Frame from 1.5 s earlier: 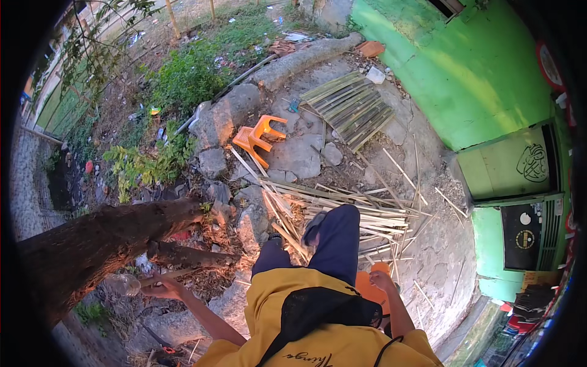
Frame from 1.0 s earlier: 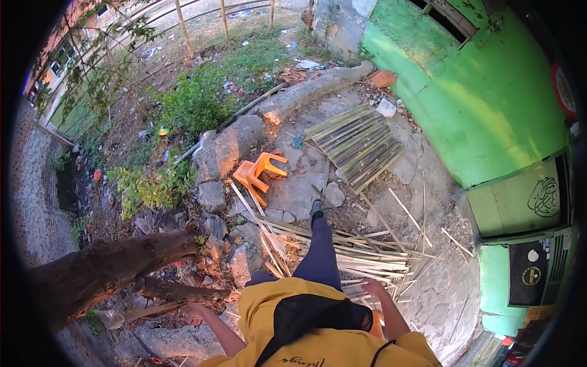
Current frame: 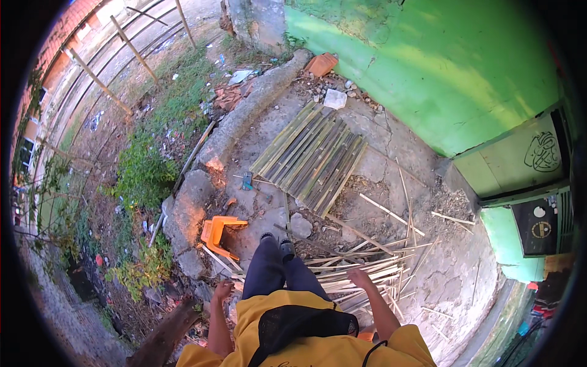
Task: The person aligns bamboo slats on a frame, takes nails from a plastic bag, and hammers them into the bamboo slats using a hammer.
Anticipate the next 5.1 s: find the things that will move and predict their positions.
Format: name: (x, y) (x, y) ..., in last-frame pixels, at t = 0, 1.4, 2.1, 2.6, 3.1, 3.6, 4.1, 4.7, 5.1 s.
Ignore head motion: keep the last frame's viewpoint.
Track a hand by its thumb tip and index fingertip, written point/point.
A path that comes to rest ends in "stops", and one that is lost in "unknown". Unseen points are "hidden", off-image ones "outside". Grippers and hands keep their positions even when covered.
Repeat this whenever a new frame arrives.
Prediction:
bamboo slat panel on wooden frame: (310, 158) (310, 158) (310, 158) (313, 162) (312, 166) (307, 161) (303, 164) (293, 168) (300, 169)
left hand: (233, 280)/(232, 280) (271, 200)/(269, 205) (268, 179)/(268, 180) (269, 175)/(272, 177) (265, 176)/(268, 177) (264, 172)/(265, 171) (266, 170)/(264, 169) (249, 184)/(251, 182) (260, 180)/(261, 181)
right hand: (347, 273)/(347, 269) (349, 223)/(349, 220) (338, 203)/(339, 204) (338, 203)/(338, 202) (336, 223)/(337, 224) (332, 217)/(332, 217) (335, 218)/(336, 218) (332, 220)/(332, 221) (339, 199)/(338, 201)

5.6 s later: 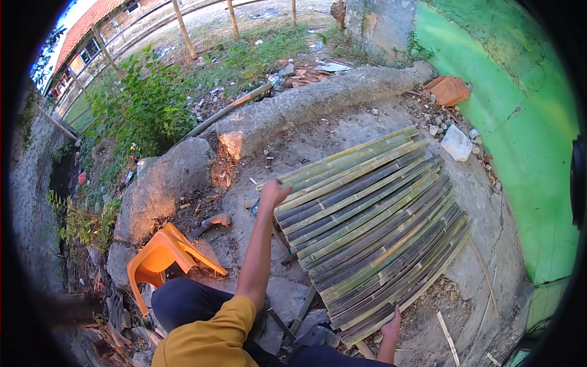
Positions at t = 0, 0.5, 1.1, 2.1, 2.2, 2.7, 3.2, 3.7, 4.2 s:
bamboo slat panel on wooden frame: (371, 229) (368, 222) (355, 209) (349, 194) (349, 195) (343, 192) (352, 196) (359, 195) (367, 197)
blue smartphone: (256, 208) (256, 208) (256, 208) (256, 208) (256, 208) (251, 212) (261, 216) (255, 210) (238, 203)
left hand: (293, 185)/(279, 181) (307, 169)/(295, 169) (292, 138)/(284, 137) (270, 149)/(273, 140) (268, 154)/(271, 145) (255, 211)/(250, 204) (270, 215)/(256, 196) (282, 218)/(264, 202) (248, 218)/(240, 214)
right hand: (398, 303)/(389, 299) (402, 305)/(396, 301) (404, 293)/(400, 290) (392, 266)/(389, 266) (391, 265)/(389, 265) (380, 257)/(376, 256) (387, 259)/(382, 258) (398, 256)/(391, 258) (410, 254)/(401, 257)

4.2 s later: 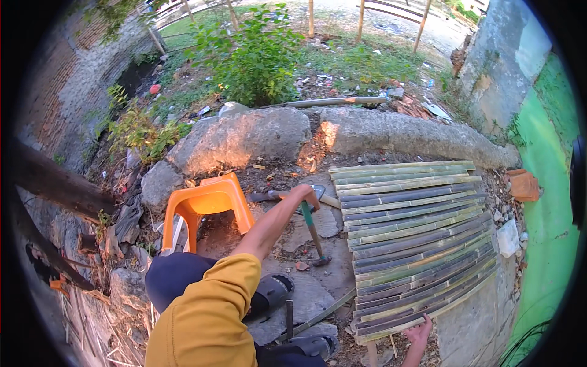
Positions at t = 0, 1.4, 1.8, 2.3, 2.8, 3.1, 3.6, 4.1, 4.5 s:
bamboo slat panel on wooden frame: (417, 243) (414, 231) stops
blue smartphone: (316, 193) (145, 181) (144, 184) stops
left hand: (313, 210)/(305, 202) (153, 201)/(140, 182) (151, 203)/(141, 187) (151, 198)/(148, 184) (181, 114)/(183, 98) (361, 163)/(386, 161) (364, 333)/(378, 331) (374, 288)/(388, 282) (402, 279)/(414, 270)
right hand: (426, 311)/(416, 310) (417, 302)/(415, 305) (418, 304)/(416, 307) outside/(408, 361) outside outside (297, 364)/(307, 366) outside outside

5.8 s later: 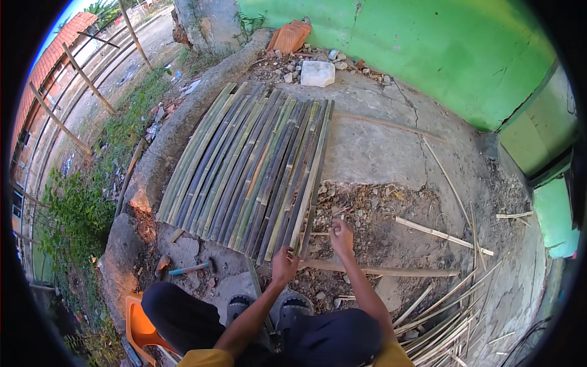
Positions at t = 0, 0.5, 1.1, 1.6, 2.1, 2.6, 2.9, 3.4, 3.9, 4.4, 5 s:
dark bamboo slat: (317, 179) (320, 185) (317, 188) (317, 189) (317, 192) (316, 191) (317, 190) (315, 193) (315, 195) stops
left hand: (298, 255)/(291, 249) (298, 260)/(294, 256) (294, 264)/(294, 269) (294, 263)/(299, 266) (297, 263)/(301, 267) (299, 264)/(302, 267) (299, 265)/(301, 266) (300, 264)/(302, 267) (286, 272)/(282, 278) (218, 269)/(208, 270) (231, 258)/(221, 260)
right hand: (330, 226)/(335, 217) (311, 243)/(319, 235) (305, 253)/(311, 251) (305, 246)/(311, 244) (306, 247)/(311, 244) (305, 249)/(311, 243) (305, 248)/(311, 243) (306, 248)/(311, 243) (307, 247)/(313, 240) (314, 250)/(316, 243) (323, 265)/(324, 250)

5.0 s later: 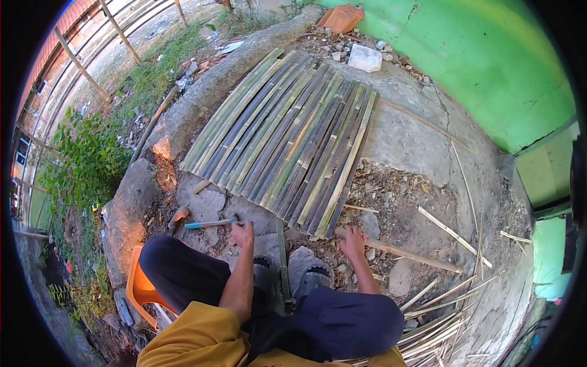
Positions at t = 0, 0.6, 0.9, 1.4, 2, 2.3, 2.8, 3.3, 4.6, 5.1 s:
bamboo slat panel on wooden frame: (284, 138) (280, 142) (271, 140) (263, 137) (252, 134) (262, 126) (255, 116) (260, 110) (259, 113) (258, 118)
left hand: (249, 219)/(237, 220) (256, 192)/(270, 198) (251, 189)/(267, 196) (250, 182)/(265, 191) (259, 180)/(268, 190) (266, 168)/(270, 181) (263, 172)/(265, 173) (261, 163)/(260, 168) (234, 176)/(251, 179) (231, 177)/(249, 181)
right hand: (341, 239)/(344, 224) (332, 256)/(327, 245) (294, 259)/(290, 249) (278, 196)/(275, 194) (273, 175)/(266, 175) (272, 166)/(267, 166) (311, 167)/(286, 170) (299, 159)/(273, 167) (330, 204)/(329, 206) (329, 210)/(328, 210)

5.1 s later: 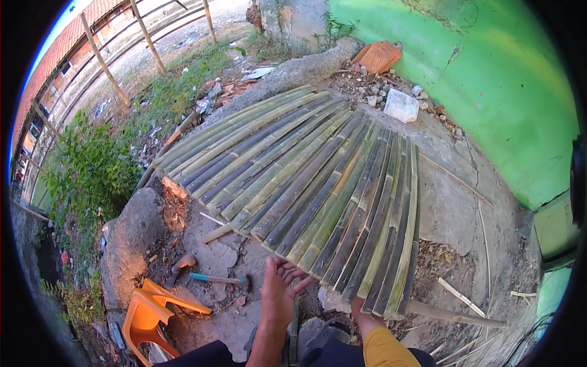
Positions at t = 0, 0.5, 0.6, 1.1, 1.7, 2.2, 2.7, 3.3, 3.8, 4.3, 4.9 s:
bamboo slat panel on wooden frame: (307, 183) (286, 197) (280, 195) (287, 202) (301, 204) (298, 201) (308, 190) (309, 191) (309, 190) (311, 190) (313, 189)
dark bamboo slat: (415, 239) (415, 239) (415, 239) (415, 239) (415, 239) (415, 239) (415, 239) (415, 239) (382, 236) (388, 233) (390, 232)
black plastic bag of nails: hidden (285, 276) (286, 284) (288, 313) (310, 304) (297, 306) (292, 306) stops
left hand: (267, 255)/(287, 259) (277, 245)/(295, 247) (288, 243)/(304, 245) (295, 247)/(303, 253) (285, 254)/(297, 257) (269, 251)/(287, 256) (272, 250)/(284, 253) (287, 264)/(280, 259) (285, 260)/(279, 257) (335, 296)/(330, 288) (343, 305)/(335, 299)
right hand: (355, 271)/(354, 270) (307, 282)/(305, 271) (304, 304)/(303, 293) (304, 331)/(300, 325) (291, 327)/(297, 312) (293, 325)/(291, 316) (332, 314)/(328, 308) (358, 305)/(365, 298) (358, 301)/(369, 294) (344, 293)/(353, 283) (347, 289)/(361, 277)

